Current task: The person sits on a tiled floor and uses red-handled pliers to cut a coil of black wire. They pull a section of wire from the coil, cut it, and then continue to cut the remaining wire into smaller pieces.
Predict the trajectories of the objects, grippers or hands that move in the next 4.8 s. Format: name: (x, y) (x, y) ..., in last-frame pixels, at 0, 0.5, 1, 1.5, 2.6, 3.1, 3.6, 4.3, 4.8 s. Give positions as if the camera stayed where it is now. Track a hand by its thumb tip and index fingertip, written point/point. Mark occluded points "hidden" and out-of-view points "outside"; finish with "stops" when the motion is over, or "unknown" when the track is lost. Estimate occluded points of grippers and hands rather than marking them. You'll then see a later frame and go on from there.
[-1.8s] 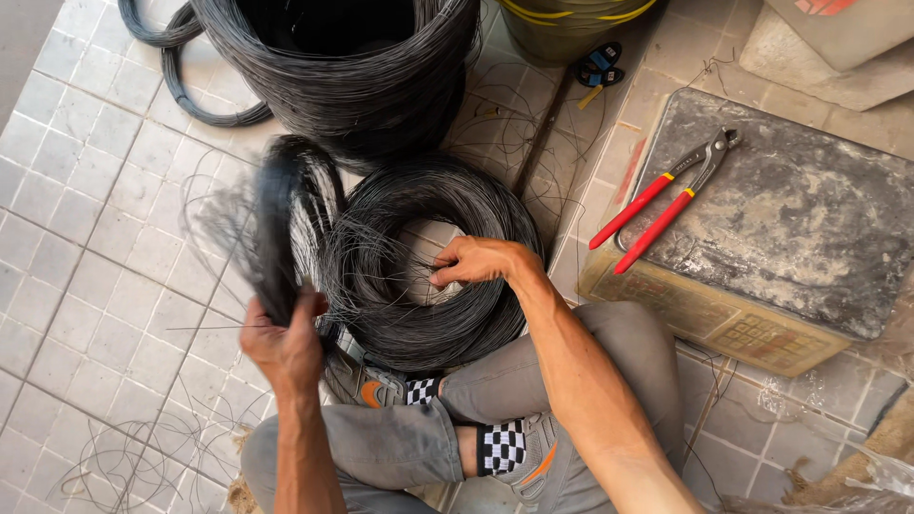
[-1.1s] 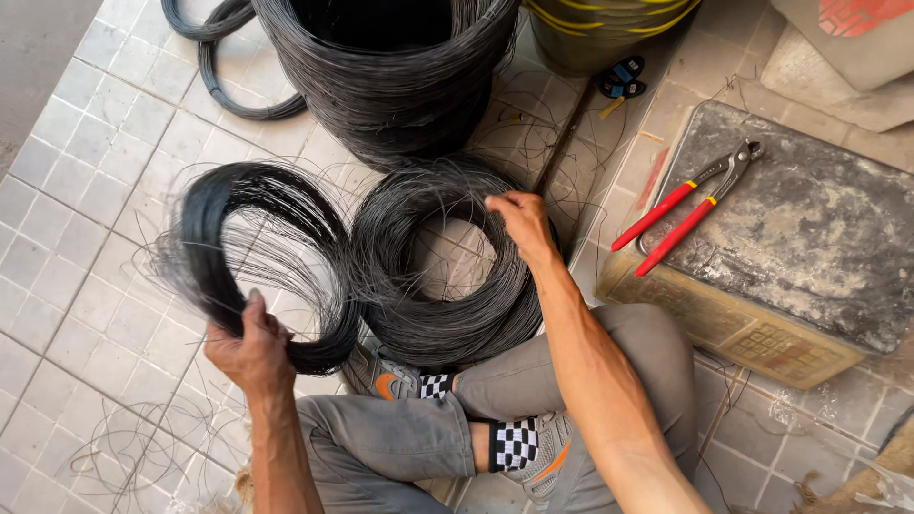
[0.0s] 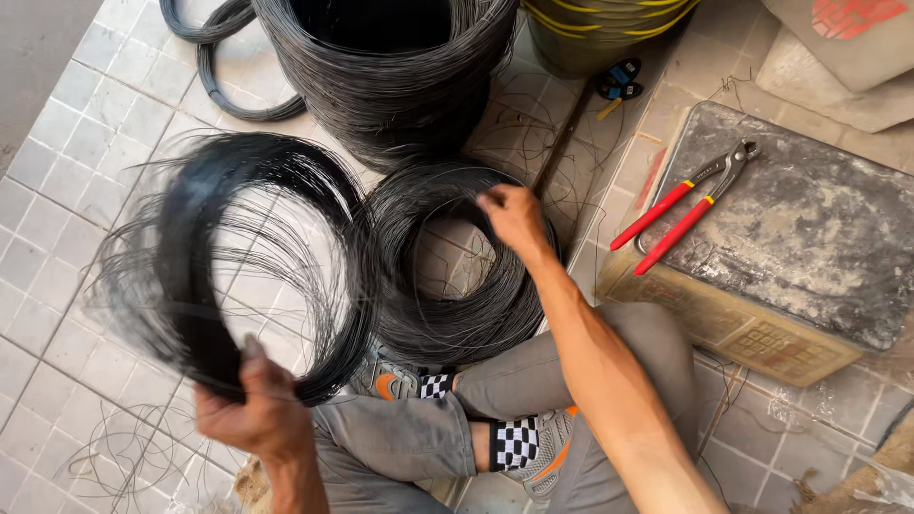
loose bundle of black wire loops: (257, 264) (204, 293) (255, 267) (264, 270) (234, 275) (234, 276) (235, 277) (256, 268) (252, 269)
left hand: (250, 337)/(246, 353) (172, 364)/(185, 383) (282, 338)/(272, 355) (310, 342)/(302, 367) (164, 340)/(202, 361) (226, 322)/(208, 329) (235, 325)/(228, 343) (255, 315)/(246, 329) (252, 315)/(235, 324)
right hand: (480, 200)/(480, 197) (526, 191)/(529, 182) (437, 205)/(430, 193) (389, 315)/(374, 263) (494, 248)/(489, 233) (396, 331)/(390, 265) (392, 344)/(387, 296) (500, 177)/(507, 155) (643, 198)/(711, 154)

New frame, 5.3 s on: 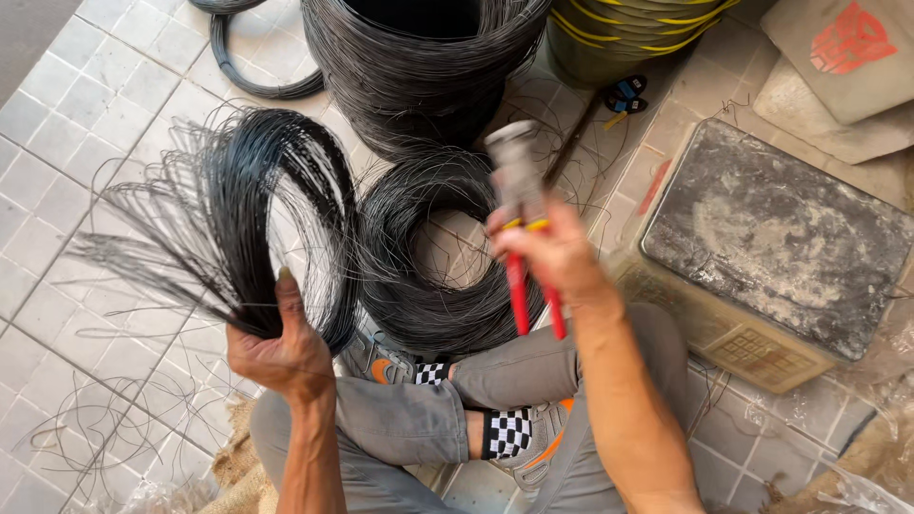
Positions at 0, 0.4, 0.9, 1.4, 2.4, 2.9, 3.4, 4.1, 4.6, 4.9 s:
loose bundle of black wire loops: (271, 228) (283, 217) (286, 221) (288, 212) (288, 201) (286, 199) (284, 203) (283, 203) (271, 212) (274, 211)
red-handled pliers: (527, 226) (427, 321) (417, 326) (410, 346) (411, 305) (408, 301) (430, 291) (420, 291) (482, 251) (451, 263)
left hand: (287, 274)/(267, 281) (292, 253)/(273, 261) (288, 237)/(284, 261) (286, 208)/(282, 240) (315, 215)/(303, 239) (307, 219)/(296, 236) (293, 210)/(284, 238) (290, 209)/(283, 238) (264, 215)/(264, 238) (261, 209)/(263, 236)
right hand: (496, 242)/(493, 200) (421, 331)/(380, 301) (411, 327)/(376, 295) (402, 351)/(368, 318) (402, 305)/(393, 296) (387, 298)/(393, 306) (403, 283)/(412, 294) (398, 287)/(409, 287) (465, 241)/(471, 245) (441, 243)/(444, 250)

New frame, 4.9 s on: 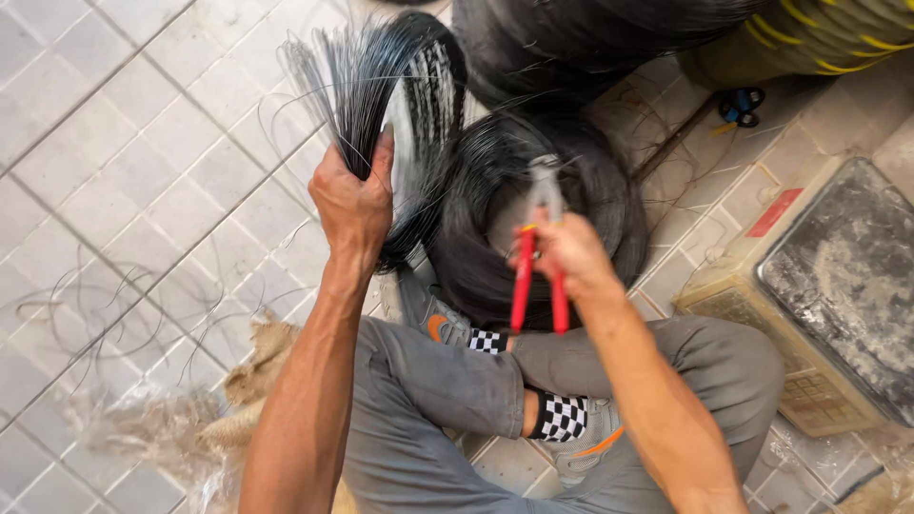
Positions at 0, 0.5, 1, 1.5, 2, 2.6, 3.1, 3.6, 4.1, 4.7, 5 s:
loose bundle of black wire loops: (393, 128) (384, 132) (386, 130) (392, 127) (395, 125) (399, 125) stops
red-handled pliers: (541, 236) (558, 253) (519, 319) (488, 301) (472, 314) (439, 324) (472, 247) (488, 232) (488, 223) stops
left hand: (382, 123)/(370, 155) (373, 126)/(363, 164) (370, 124)/(355, 169) (382, 124)/(364, 165) (384, 116)/(367, 157) (397, 125)/(383, 149) (410, 132)/(394, 157) (413, 138)/(395, 162) (407, 137)/(389, 161) (403, 143)/(390, 167) (405, 146)/(388, 167)
right hand: (532, 211)/(528, 218) (545, 233)/(542, 231) (506, 302)/(498, 293) (464, 297)/(468, 276) (474, 302)/(441, 268) (426, 326)/(435, 290) (465, 253)/(459, 251) (473, 230)/(478, 235) (486, 235)/(485, 210) (478, 220)/(485, 229) (472, 215)/(482, 229)

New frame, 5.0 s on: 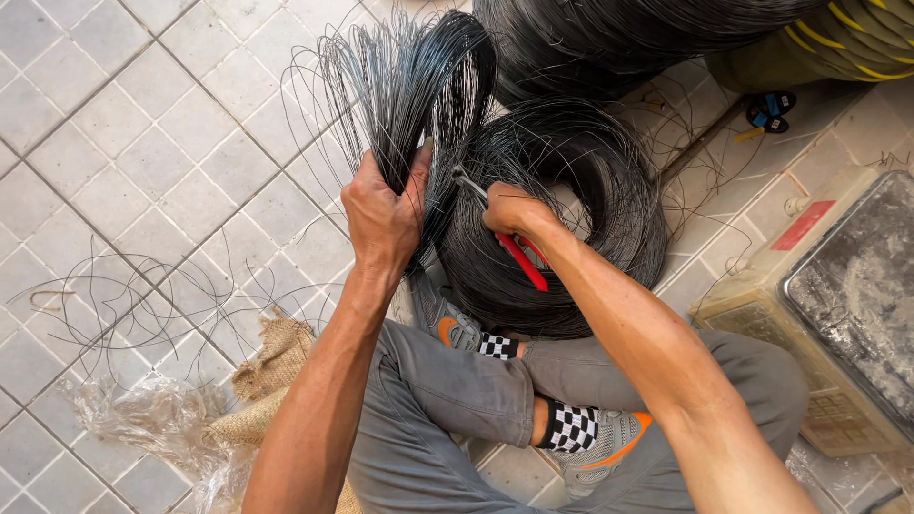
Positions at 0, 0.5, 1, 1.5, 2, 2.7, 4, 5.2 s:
red-handled pliers: (503, 224) (504, 231) (512, 225) (521, 234) (516, 226) (508, 236) (506, 246) (547, 254)
left hand: (425, 146)/(406, 168) (423, 146)/(402, 171) (423, 145)/(406, 168) (422, 144)/(400, 167) (422, 144)/(401, 170) (423, 144)/(401, 169) (420, 142)/(400, 168) (405, 149)/(392, 166)
right hand: (487, 215)/(496, 230) (484, 217)/(491, 221) (493, 222)/(496, 203) (502, 232)/(505, 202) (493, 218)/(500, 206) (486, 227)/(495, 208) (487, 236)/(496, 216) (519, 245)/(523, 211)

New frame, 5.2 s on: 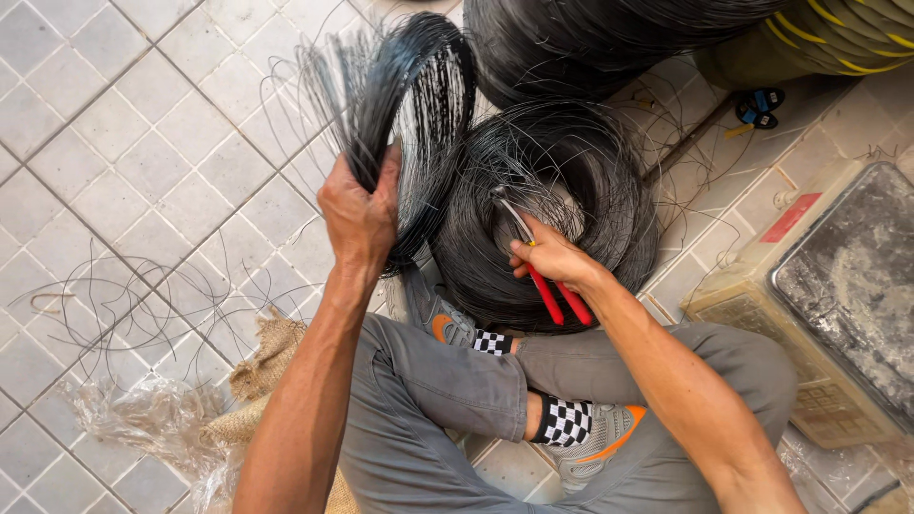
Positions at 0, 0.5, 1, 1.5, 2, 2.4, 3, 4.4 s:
loose bundle of black wire loops: (400, 128) (364, 123) (307, 44) (339, 70) (372, 84) (369, 83) (363, 78) (351, 79)
red-handled pliers: (540, 253) (541, 259) (499, 311) (829, 164) (636, 109) (566, 134) (540, 142) (551, 115)
left hand: (394, 148)/(382, 165) (348, 152)/(337, 176) (290, 104)/(271, 114) (327, 143)/(293, 137) (363, 153)/(346, 178) (366, 149)/(346, 182) (369, 143)/(346, 177) (352, 142)/(333, 158)
right hand: (511, 243)/(515, 210) (519, 244)/(520, 233) (491, 318)/(458, 288) (781, 165)/(778, 69) (615, 111)/(606, 42) (535, 136)/(509, 86) (517, 134)/(518, 110) (523, 100)/(512, 72)

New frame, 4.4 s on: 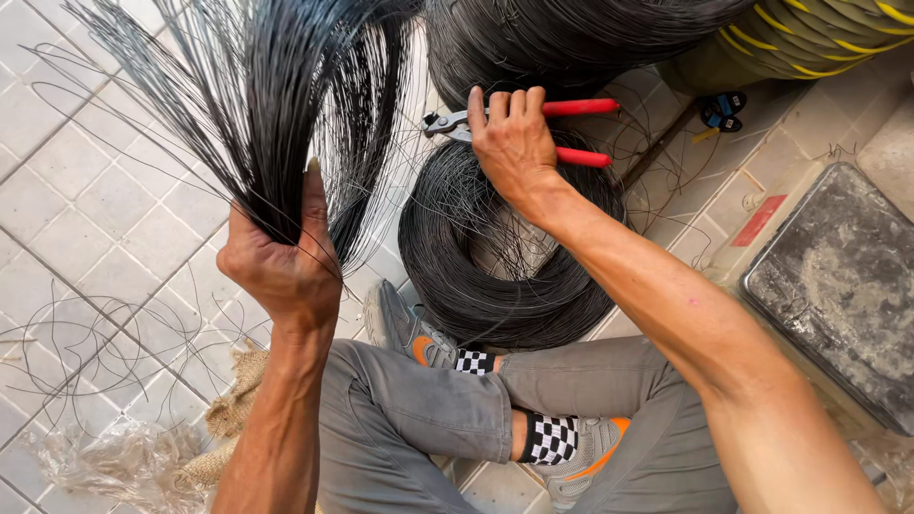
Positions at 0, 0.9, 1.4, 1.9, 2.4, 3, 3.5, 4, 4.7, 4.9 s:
loose bundle of black wire loops: (303, 107) (292, 116) (285, 118) (290, 121) (291, 123) (294, 123) (285, 126) (275, 131) (270, 136) (263, 136)
red-handled pliers: (517, 128) (523, 121) (524, 143) (517, 118) (517, 147) (509, 134) (509, 133) (519, 134) (503, 148) (499, 151)
left hand: (308, 170)/(290, 188) (297, 173)/(278, 187) (289, 173)/(273, 188) (293, 175)/(275, 196) (296, 178)/(277, 189) (301, 178)/(278, 191) (293, 177)/(275, 198) (285, 177)/(263, 185) (282, 179)/(260, 186) (275, 178)/(254, 186)
right hand: (488, 115)/(476, 87) (496, 108)/(467, 81) (502, 129)/(492, 112) (488, 106)/(443, 85) (518, 137)/(459, 111) (477, 140)/(484, 128) (476, 143)/(485, 126) (493, 123)/(504, 133) (478, 140)/(474, 125) (474, 142)/(471, 132)

